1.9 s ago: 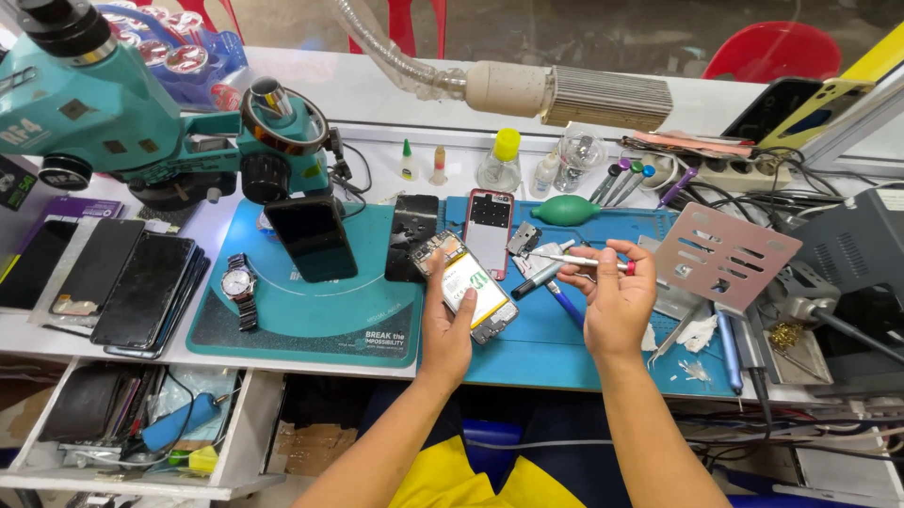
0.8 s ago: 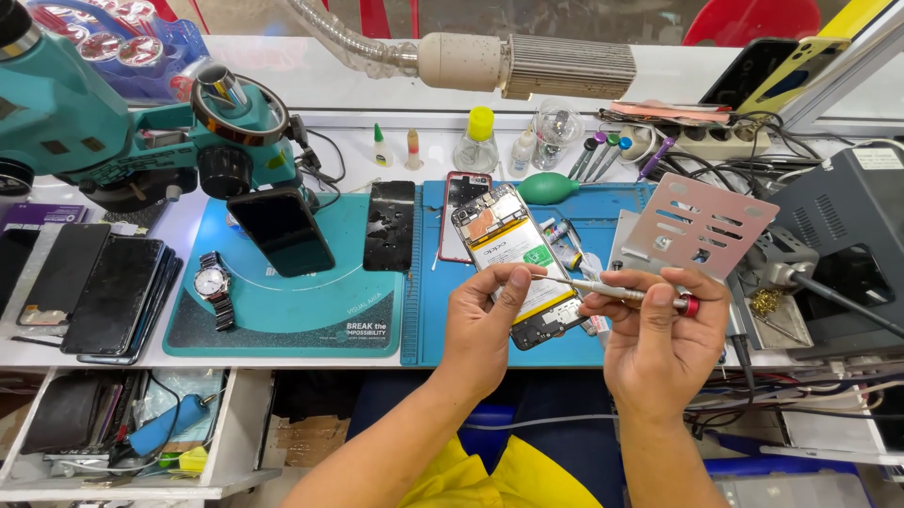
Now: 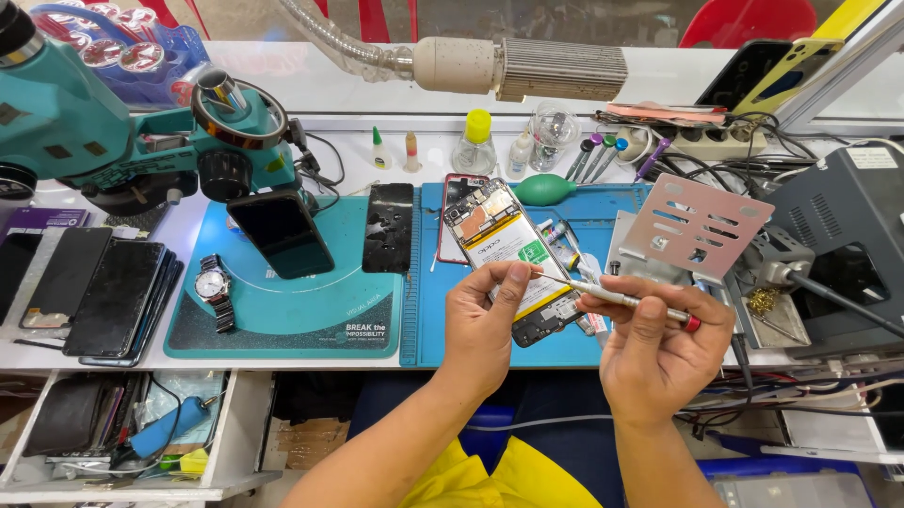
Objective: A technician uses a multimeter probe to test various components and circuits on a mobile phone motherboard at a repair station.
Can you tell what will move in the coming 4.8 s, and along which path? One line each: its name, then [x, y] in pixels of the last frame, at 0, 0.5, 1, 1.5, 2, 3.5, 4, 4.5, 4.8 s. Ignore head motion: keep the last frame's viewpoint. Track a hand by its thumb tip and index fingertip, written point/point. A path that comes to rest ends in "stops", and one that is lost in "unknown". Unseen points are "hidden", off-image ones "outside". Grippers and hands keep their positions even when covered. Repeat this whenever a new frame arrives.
opened phone with exposed battery: [514, 262] [505, 260] [490, 254] [474, 246] [465, 241] [467, 248] [465, 251] [462, 251] [478, 257]
silver screwdriver with red cap: [621, 299] [600, 314] [631, 327] [616, 343] [581, 298] [582, 294] [586, 296] [604, 317] [627, 302]
left hand: [523, 270]/[537, 273] [518, 269]/[531, 268] [510, 274]/[524, 274] [496, 283]/[508, 276] [493, 277]/[508, 277] [481, 276]/[495, 281] [480, 279]/[492, 280] [474, 289]/[491, 293] [492, 283]/[511, 291]
right hand: [651, 302]/[671, 289] [618, 329]/[632, 320] [649, 340]/[692, 338] [629, 351]/[666, 348] [595, 313]/[613, 280] [587, 306]/[607, 266] [576, 299]/[601, 273] [603, 330]/[653, 303] [611, 315]/[605, 294]

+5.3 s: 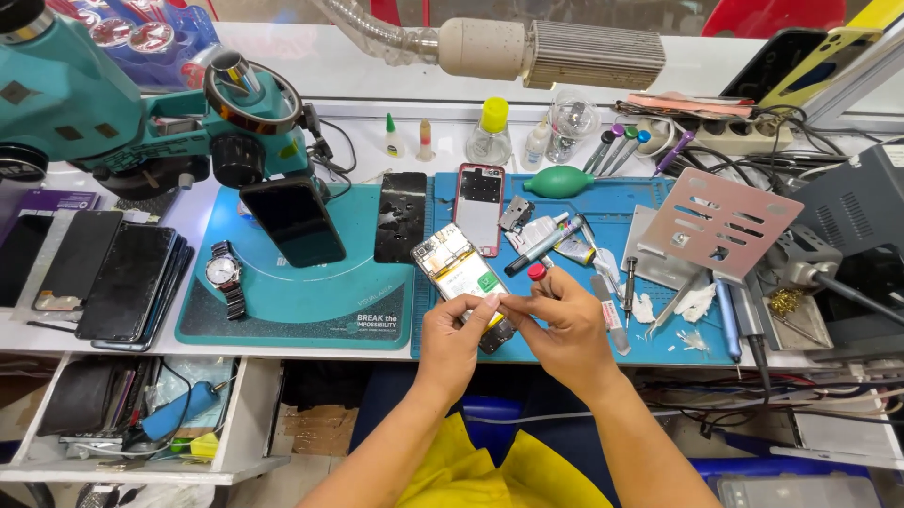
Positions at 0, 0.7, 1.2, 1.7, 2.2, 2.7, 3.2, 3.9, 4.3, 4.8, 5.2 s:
opened phone with exposed battery: [465, 286] [436, 284] [491, 285] [517, 304] [530, 312] [537, 311] [536, 315] [539, 312] [541, 322] [541, 310] [538, 307]
silver screwdriver with red cap: [537, 284] [504, 218] [585, 279] [590, 291] stops
left hand: [496, 297]/[501, 310] [446, 289]/[416, 244] [488, 295]/[452, 242] [517, 311]/[504, 258] [532, 325]/[522, 270] [535, 326]/[531, 267] [531, 318]/[524, 262] [535, 321]/[526, 267] [542, 333]/[537, 276] [539, 316]/[532, 257] [533, 312]/[524, 252]
right hand: [507, 302]/[503, 301] [496, 225]/[490, 222] [590, 289]/[576, 283] [571, 268]/[587, 249] [564, 276]/[572, 271] [570, 274]/[579, 268] [569, 283]/[572, 267] [566, 291]/[557, 261] [567, 296]/[544, 258] [566, 285]/[569, 264] [576, 293]/[569, 286]

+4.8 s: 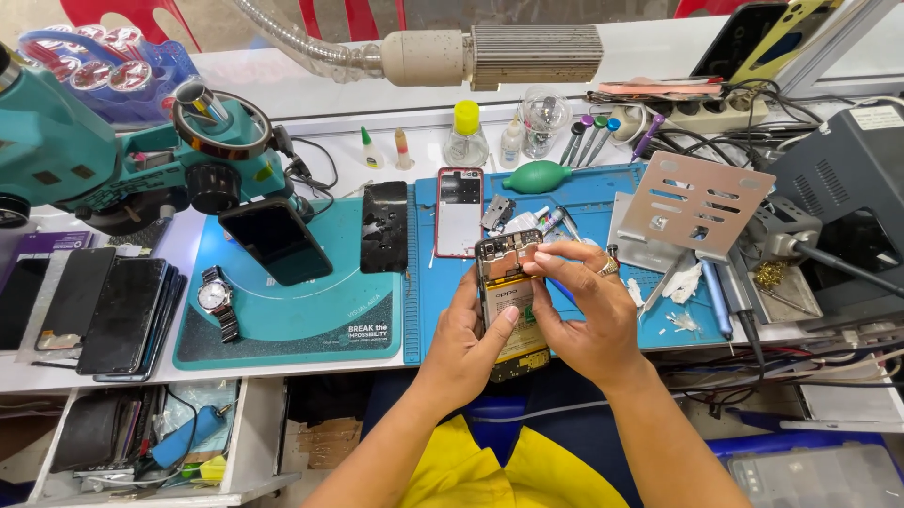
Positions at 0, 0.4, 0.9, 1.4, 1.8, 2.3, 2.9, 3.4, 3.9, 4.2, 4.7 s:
opened phone with exposed battery: [513, 305] [513, 302] [524, 305] [529, 310] [524, 305] [521, 306] [502, 295] [513, 297] [522, 298] [513, 297] [544, 323]
beige cable: hidden hidden hidden hidden hidden hidden hidden hidden [849, 386] [840, 380] [748, 418]
left hand: [511, 310]/[501, 253] [507, 307]/[494, 249] [515, 308]/[503, 250] [525, 316]/[519, 258] [517, 310]/[507, 253] [517, 310]/[504, 252] [493, 301]/[479, 256] [497, 304]/[479, 254] [497, 304]/[485, 258] [489, 304]/[474, 257] [522, 328]/[523, 302]
right hand: [535, 278]/[531, 257] [546, 285]/[534, 278] [541, 284]/[557, 220] [540, 276]/[562, 222] [546, 280]/[563, 217] [552, 286]/[551, 279] outside [802, 358]/[823, 334] [856, 403]/[875, 396] [840, 387]/[837, 397] [665, 448]/[654, 464]

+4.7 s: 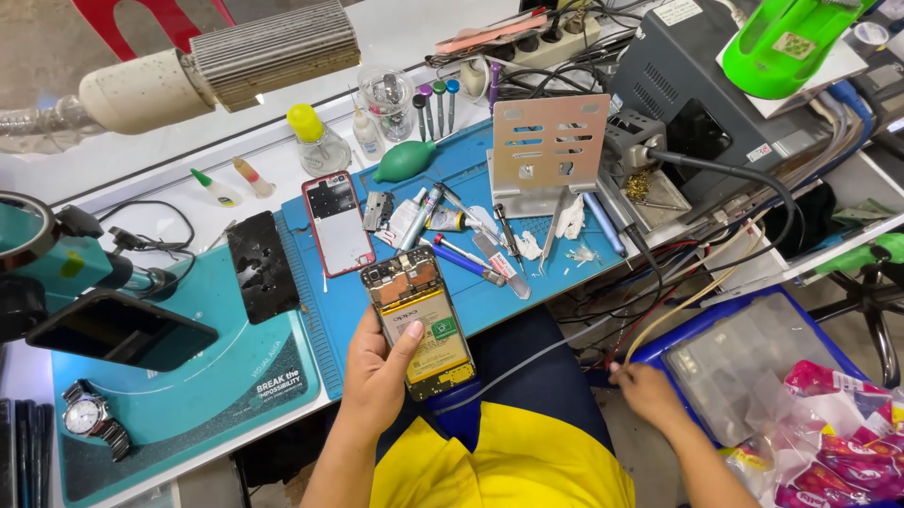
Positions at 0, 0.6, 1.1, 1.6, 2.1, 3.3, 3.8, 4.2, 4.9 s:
opened phone with exposed battery: [420, 323] [385, 336] [388, 344] [384, 337] [384, 335] [373, 343] stops
red multimeter probe with lead: hidden hidden hidden hidden hidden [699, 347] [506, 390] [505, 386] [503, 378]
beige cable: [671, 313] [790, 349] [712, 321] hidden hidden hidden hidden hidden hidden
left hand: [417, 327]/[416, 297] [394, 321]/[370, 293] [421, 350]/[372, 285] [406, 344]/[376, 291] [406, 342]/[380, 296] [672, 445]/[678, 346] [491, 407]/[506, 388] [505, 438]/[481, 432] [530, 417]/[537, 421]
right hand: [613, 367]/[609, 384] [834, 293]/[839, 313] [731, 342]/[733, 349] [691, 265]/[685, 260] [678, 243]/[672, 250] [815, 271]/[800, 274] [871, 345]/[858, 325] unknown

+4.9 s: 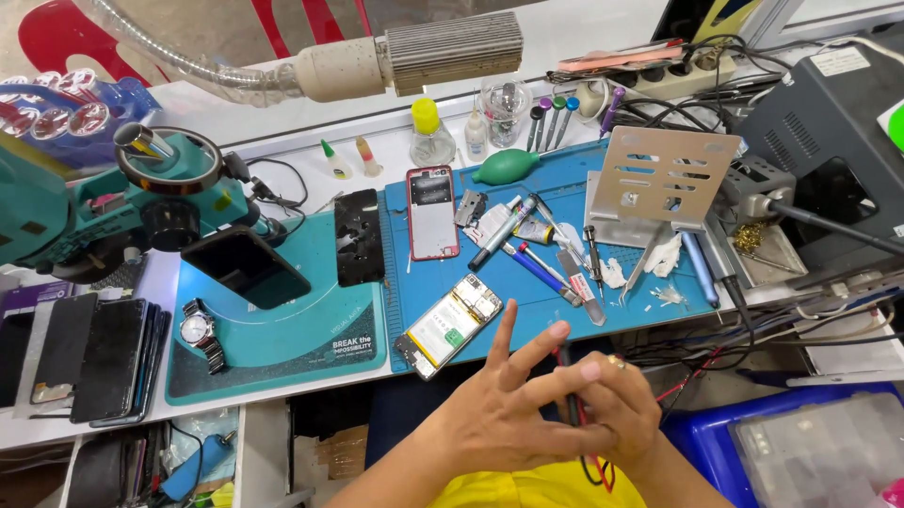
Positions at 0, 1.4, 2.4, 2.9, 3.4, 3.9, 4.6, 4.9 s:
opened phone with exposed battery: [449, 326] [491, 301] [479, 287] [482, 282] [475, 305] [471, 328] stops
red multimeter probe with lead: [571, 388] [582, 279] [557, 274] [542, 266] [547, 261] [550, 274] [546, 284] [554, 273]
black multimeter probe with lead: [569, 398] [596, 276] [585, 268] [543, 251] [569, 267] [574, 268] [543, 281] [521, 295]
left hand: [595, 430]/[604, 435] [507, 296]/[485, 286] [483, 282]/[470, 258] [480, 288]/[472, 257] [462, 322]/[414, 241] [464, 350]/[439, 281] [465, 343]/[448, 305] [463, 338]/[441, 316]
right hand: [571, 391]/[572, 368] [565, 289]/[566, 287] [586, 301]/[543, 277] [529, 280]/[510, 293] [543, 279]/[531, 265] [565, 281]/[549, 285] [541, 293]/[543, 277] [525, 301]/[513, 290]

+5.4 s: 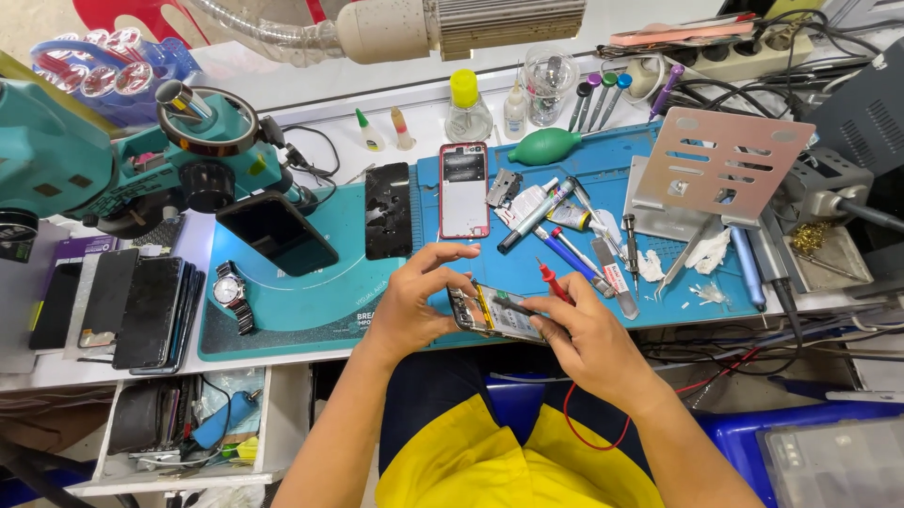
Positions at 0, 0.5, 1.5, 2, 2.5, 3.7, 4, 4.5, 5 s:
red multimeter probe with lead: [559, 289] [539, 303] [505, 318] [511, 315] [505, 316] [520, 325] stops
black multimeter probe with lead: [528, 310] [546, 298] [525, 302] [534, 307] [527, 312] [564, 273] [535, 277] [529, 285] [531, 287]
left hand: [489, 314]/[472, 295] [490, 312]/[477, 294] [492, 311]/[468, 300] [486, 311]/[470, 304] [484, 310]/[475, 305] [482, 307]/[480, 314] stops
right hand: [540, 316]/[523, 308] [534, 302]/[529, 299] [507, 322]/[514, 308] [520, 320]/[517, 311] [514, 323]/[507, 316] [551, 265]/[524, 255] [513, 275]/[505, 276] [506, 283]/[502, 293] [508, 284]/[503, 295]

